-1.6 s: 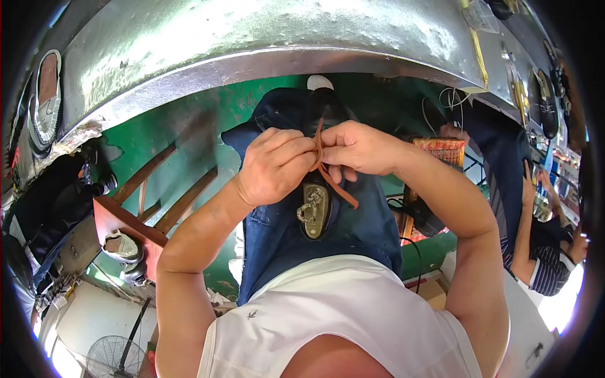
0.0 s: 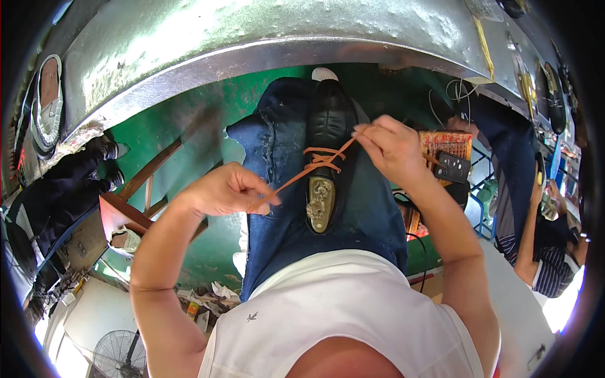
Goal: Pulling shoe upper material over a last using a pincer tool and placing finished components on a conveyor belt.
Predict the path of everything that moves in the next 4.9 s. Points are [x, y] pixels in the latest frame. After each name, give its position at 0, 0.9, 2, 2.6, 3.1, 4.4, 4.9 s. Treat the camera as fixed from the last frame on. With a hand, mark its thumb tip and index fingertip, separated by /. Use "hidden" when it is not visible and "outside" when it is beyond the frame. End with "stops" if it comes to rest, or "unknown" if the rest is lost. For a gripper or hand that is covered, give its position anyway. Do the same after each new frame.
black shoe with orange laces on a last: [326, 156] [335, 161] outside outside outside hidden hidden
black loafer with white lining on a last: hidden hidden hidden hidden outside [318, 209] [316, 192]
metal lasting pincers with brass-colored handles: [524, 80] [524, 80] [524, 80] [524, 80] [524, 80] [354, 184] [377, 183]
left hand: [266, 202]/[273, 197] [313, 190]/[310, 188] unknown
right hand: [361, 143]/[365, 143] [329, 216]/[349, 171] [464, 16]/outside [416, 69]/[416, 47] [407, 52]/[414, 34] [334, 208]/[337, 173] [363, 197]/[357, 184]

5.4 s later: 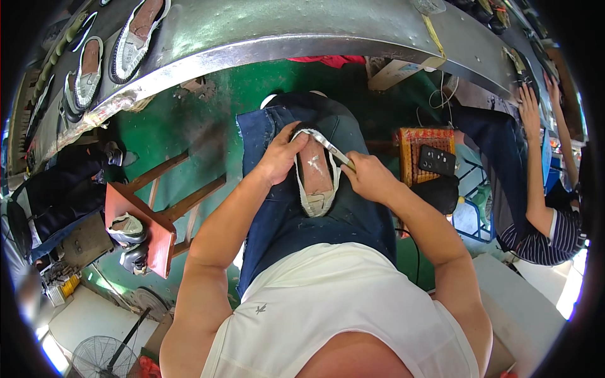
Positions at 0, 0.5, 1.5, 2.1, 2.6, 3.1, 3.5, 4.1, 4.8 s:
black loafer with white lining on a last: [316, 173] [312, 161] [341, 177] [332, 181] [332, 172] [332, 131] [323, 178] [331, 182] [323, 176]
metal lasting pincers with brass-colored handles: [336, 153] [364, 195] [356, 220] [356, 220] [356, 220] [356, 220] [378, 222] [347, 202] [337, 201]
left hand: [305, 134]/[306, 124] [308, 154]/[289, 115] [326, 134]/[339, 155] [314, 129]/[332, 155] [315, 123]/[335, 140] [333, 156]/[307, 112] [313, 168]/[307, 161] [316, 218]/[309, 171] [300, 174]/[311, 170]
right hand: [342, 172]/[348, 171] [364, 213]/[362, 194] [316, 225]/[328, 233] [340, 165]/[327, 154] [337, 186]/[330, 148] [344, 178]/[361, 125] [393, 239]/[382, 223] [368, 208]/[367, 195] [357, 211]/[359, 203]

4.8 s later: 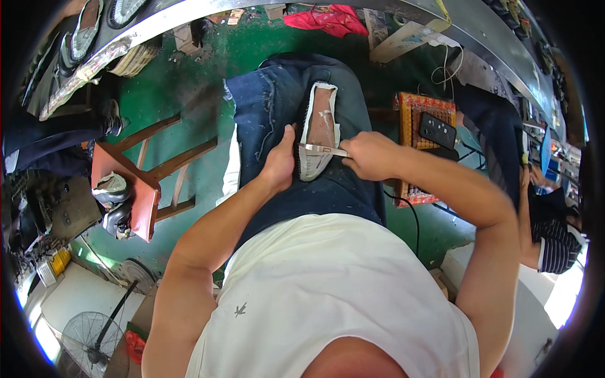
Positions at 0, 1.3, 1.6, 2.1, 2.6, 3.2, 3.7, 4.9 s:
black loafer with white lining on a last: [318, 130] [330, 124] [326, 131] [326, 119] [326, 128] [328, 132] stops
metal lasting pincers with brass-colored handles: [331, 151] [371, 116] [355, 125] [383, 144] [362, 149] [347, 145] [360, 127] [335, 154]
left hand: [293, 125]/[305, 125] [321, 149]/[333, 123] [311, 153]/[303, 120] [301, 152]/[292, 106] [309, 154]/[303, 132] [313, 126]/[312, 111] [323, 134]/[313, 104] [316, 166]/[308, 111]
right hand: [352, 168]/[355, 160] [368, 136]/[371, 143] [351, 132]/[360, 136] [376, 157]/[370, 165] [369, 178]/[362, 163] [353, 168]/[359, 159] [354, 148]/[363, 152] [341, 166]/[353, 162]

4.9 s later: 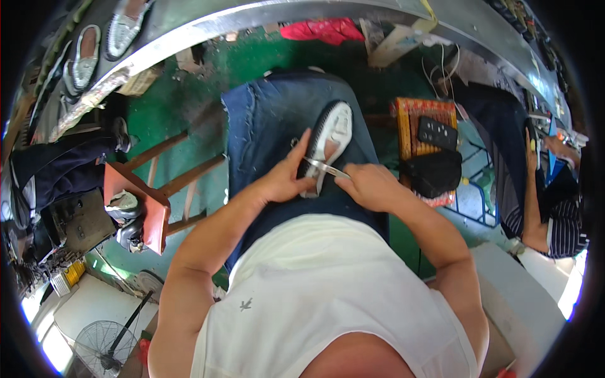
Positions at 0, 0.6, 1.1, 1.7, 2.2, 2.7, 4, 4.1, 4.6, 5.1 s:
black loafer with white lining on a last: [327, 146] outside outside hidden hidden hidden hidden hidden hidden hidden
black loafer with white lining on a last: [127, 26] [127, 26] [131, 38] [299, 134] [317, 173] [318, 160] [324, 147] [326, 148] [334, 143] [322, 138]
metal lasting pincers with brass-colored handles: [331, 170] [354, 146] [352, 137] [355, 127] [340, 123] [329, 103] [351, 166] [345, 163] [344, 152] [327, 155]
left hand: [315, 181]/[306, 128] outside outside [304, 142]/[286, 90] [315, 192]/[298, 122] [314, 177]/[297, 105] [316, 180]/[301, 136] [316, 180]/[301, 137] [325, 175]/[310, 134] [287, 128]/[306, 131]
right hand: [339, 180]/[352, 176] [355, 151]/[350, 162] [353, 148]/[350, 158] [349, 151]/[348, 143] [323, 147]/[323, 135] [314, 154]/[320, 121] [370, 187]/[364, 173] [370, 179]/[364, 163] [385, 163]/[376, 147] [342, 180]/[351, 175]

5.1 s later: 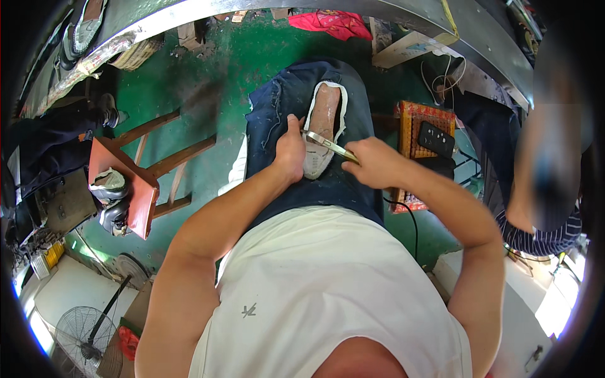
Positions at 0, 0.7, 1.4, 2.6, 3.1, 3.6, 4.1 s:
black loafer with white lining on a last: [322, 129] [335, 130] [332, 123] [345, 138] [346, 139] [343, 134] [349, 129]
metal lasting pincers with brass-colored handles: [332, 146] [365, 128] [369, 138] [368, 149] [361, 154] [368, 151] [384, 148]
left hand: [291, 115]/[308, 121] [324, 135]/[327, 109] [317, 164]/[304, 126] [325, 150]/[324, 141] [324, 142]/[321, 119] [332, 161]/[329, 113] [334, 148]/[346, 123]
right hand: [346, 173]/[355, 169] [365, 147]/[375, 153] [367, 156]/[368, 163] [389, 177]/[395, 180] [387, 171]/[395, 165] [381, 169]/[380, 146] [384, 164]/[379, 171]

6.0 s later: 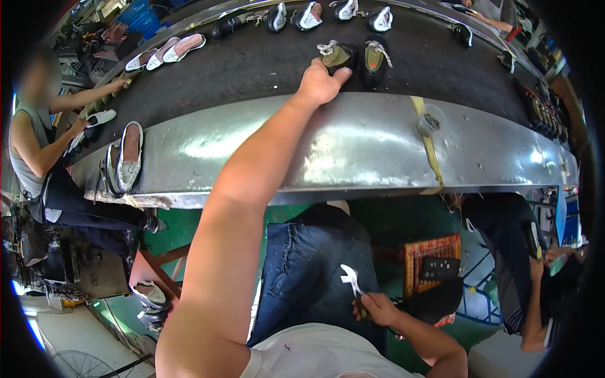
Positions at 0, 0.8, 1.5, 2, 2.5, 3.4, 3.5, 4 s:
black loafer with white lining on a last: [130, 155] [119, 167] [236, 254] [319, 288] [320, 289] [313, 290] [323, 294] [329, 308]
metal lasting pincers with brass-colored handles: [355, 288] [342, 281] [358, 284] [358, 290] [340, 275] [358, 306] [339, 336] hidden
left hand: [347, 69]/[320, 66] [121, 160]/[102, 164] [233, 271]/[230, 261] [328, 259]/[326, 245] [322, 256]/[326, 245] [312, 299]/[289, 272] [321, 305]/[305, 276] [315, 297]/[332, 293]
right hand: [362, 297]/[355, 305] [352, 286]/[345, 298] [355, 295]/[351, 300] [355, 304]/[351, 303] [341, 294]/[344, 298] [364, 311]/[368, 301] [350, 323]/[353, 307] [340, 287]/[324, 296]

